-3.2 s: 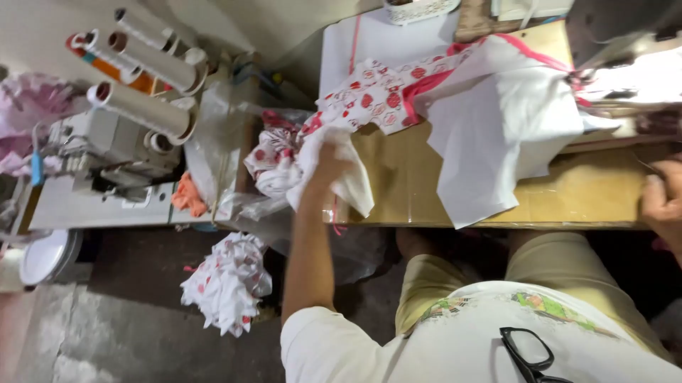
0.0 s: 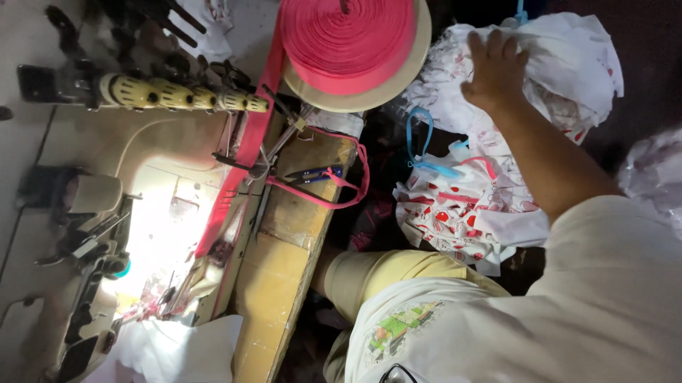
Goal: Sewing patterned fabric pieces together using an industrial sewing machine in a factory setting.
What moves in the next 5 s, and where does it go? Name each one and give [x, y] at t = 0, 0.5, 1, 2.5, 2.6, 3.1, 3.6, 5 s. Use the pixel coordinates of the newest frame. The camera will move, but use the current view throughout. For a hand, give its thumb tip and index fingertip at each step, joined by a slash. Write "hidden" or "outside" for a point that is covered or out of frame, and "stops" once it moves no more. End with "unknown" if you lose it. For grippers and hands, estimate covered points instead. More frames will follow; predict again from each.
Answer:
stack of white red-printed fabric pieces: [549, 74] [564, 95] hidden outside outside outside outside outside
right hand: [467, 82]/[479, 30] [591, 38]/[599, 26] unknown

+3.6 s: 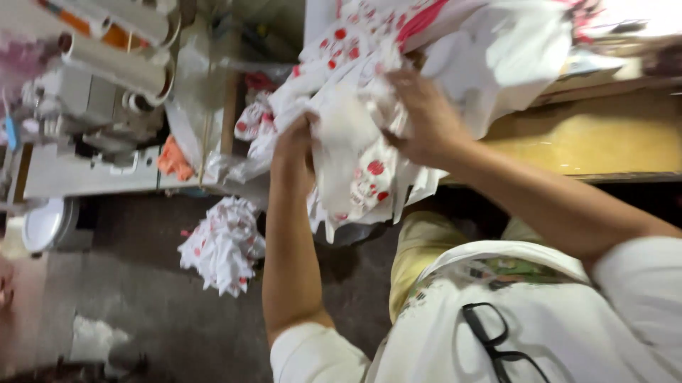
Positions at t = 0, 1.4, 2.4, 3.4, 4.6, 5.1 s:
stack of white red-printed fabric pieces: [362, 149] [345, 136] stops
white strawberry-print garment piece: [352, 138] [464, 128] [514, 123] [529, 140] [546, 167] [514, 195]
left hand: [312, 132]/[317, 125] [459, 29]/[443, 46] [532, 38]/[546, 34] [574, 77]/[574, 43] [534, 173]/[547, 168] [518, 169]/[531, 150]
right hand: [389, 129]/[386, 79] [489, 179]/[488, 173] [552, 160]/[541, 160] [596, 151]/[590, 156] unknown

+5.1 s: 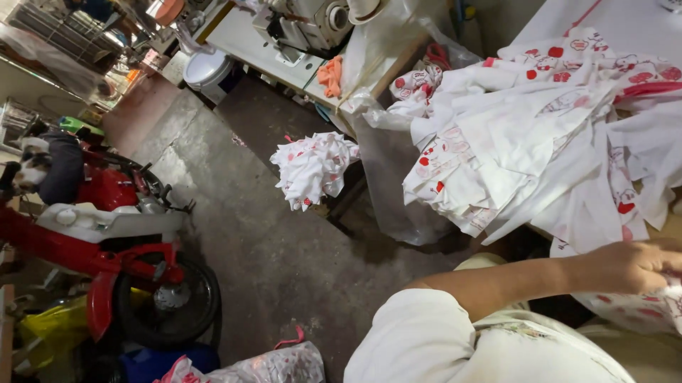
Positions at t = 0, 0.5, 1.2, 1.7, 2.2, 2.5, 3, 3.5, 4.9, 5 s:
white strawberry-print garment piece: [639, 303] outside outside outside outside outside outside outside outside outside
left hand: [669, 283]/outside [633, 266]/[666, 260] [634, 253]/[675, 263] [654, 242]/[681, 229] outside outside outside outside outside outside

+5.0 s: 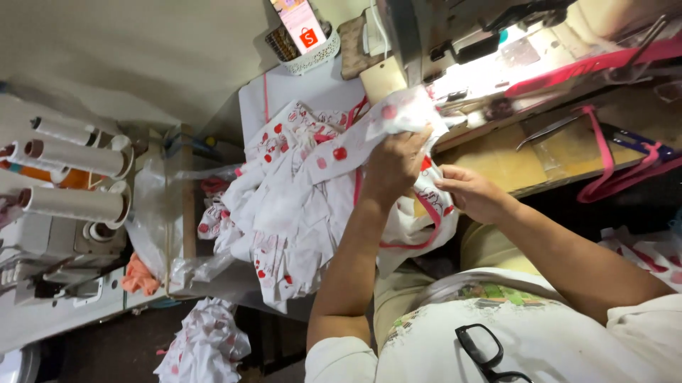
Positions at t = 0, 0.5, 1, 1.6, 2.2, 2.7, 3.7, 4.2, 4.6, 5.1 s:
white strawberry-print garment piece: [410, 176] [434, 160] [427, 147] [437, 150] [435, 156] [436, 161] [435, 168] [429, 168] [403, 123] [379, 109]
left hand: [421, 150]/[432, 132] [420, 124]/[421, 117] [441, 172]/[447, 163] [435, 169]/[426, 134] [396, 105]/[395, 80] [419, 160]/[415, 143] [395, 211]/[400, 201] [402, 210]/[407, 199] [374, 118]/[383, 108] [369, 148]/[356, 123]
right hand: [428, 183]/[429, 186] [478, 165]/[476, 174] [469, 161]/[477, 171] [470, 166]/[478, 175] [449, 167]/[445, 167] [459, 167]/[454, 121] [468, 175]/[458, 144] [468, 180]/[455, 168] [447, 132]/[433, 116] [467, 172]/[464, 162]

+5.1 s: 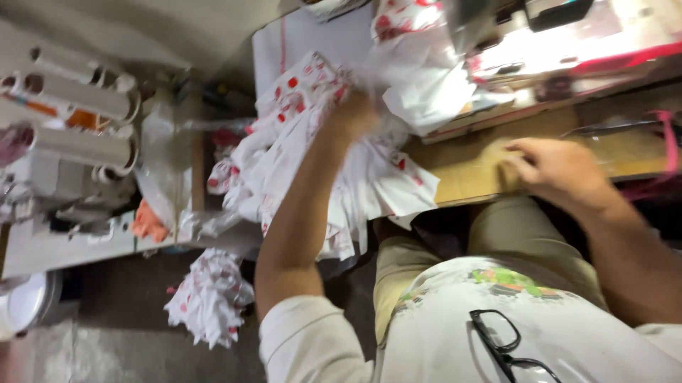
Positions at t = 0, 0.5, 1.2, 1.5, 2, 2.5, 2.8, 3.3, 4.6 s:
white strawberry-print garment piece: [421, 80] [403, 91] stops
white strawberry-print garment piece: hidden [302, 198] [300, 191] [287, 196] [276, 198] [212, 206] [316, 240] [448, 147] [446, 120]
left hand: [399, 122]/[387, 90] [313, 185]/[314, 175] [299, 202]/[299, 183] [261, 197]/[258, 190] [257, 220]/[251, 207] [83, 243]/[63, 231] [234, 161]/[235, 141] [424, 92]/[425, 99] [401, 148]/[404, 135]
right hand: [509, 162]/[506, 148] [504, 155]/[495, 146] [383, 195]/[379, 189] [383, 185]/[379, 175] [295, 126]/[283, 113] [252, 70]/[226, 55] [384, 271]/[386, 254] [490, 164]/[482, 164] [501, 160]/[499, 167]

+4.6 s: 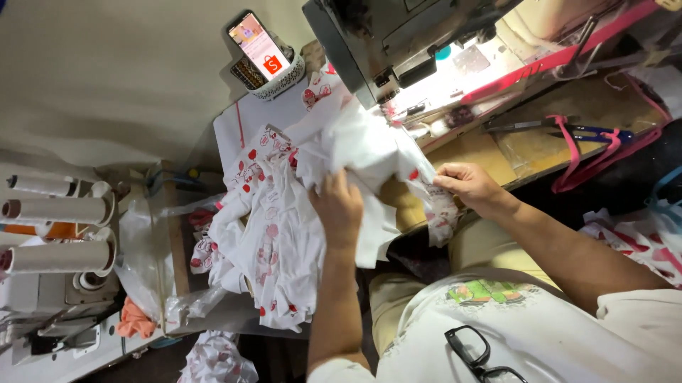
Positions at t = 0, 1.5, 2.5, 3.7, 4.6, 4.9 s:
white strawberry-print garment piece: [378, 160] [431, 198] [377, 138] [348, 154] [312, 232] [315, 216]
left hand: [349, 190]/[348, 179] [402, 221]/[410, 204] [375, 135]/[376, 140] [381, 207]/[361, 181] [364, 241]/[360, 240] [318, 250]/[318, 235]
right hand: [432, 182]/[432, 188] [542, 131]/[525, 123] [419, 166]/[417, 170] [503, 127]/[491, 123] [333, 217]/[317, 200] [379, 243]/[369, 225]

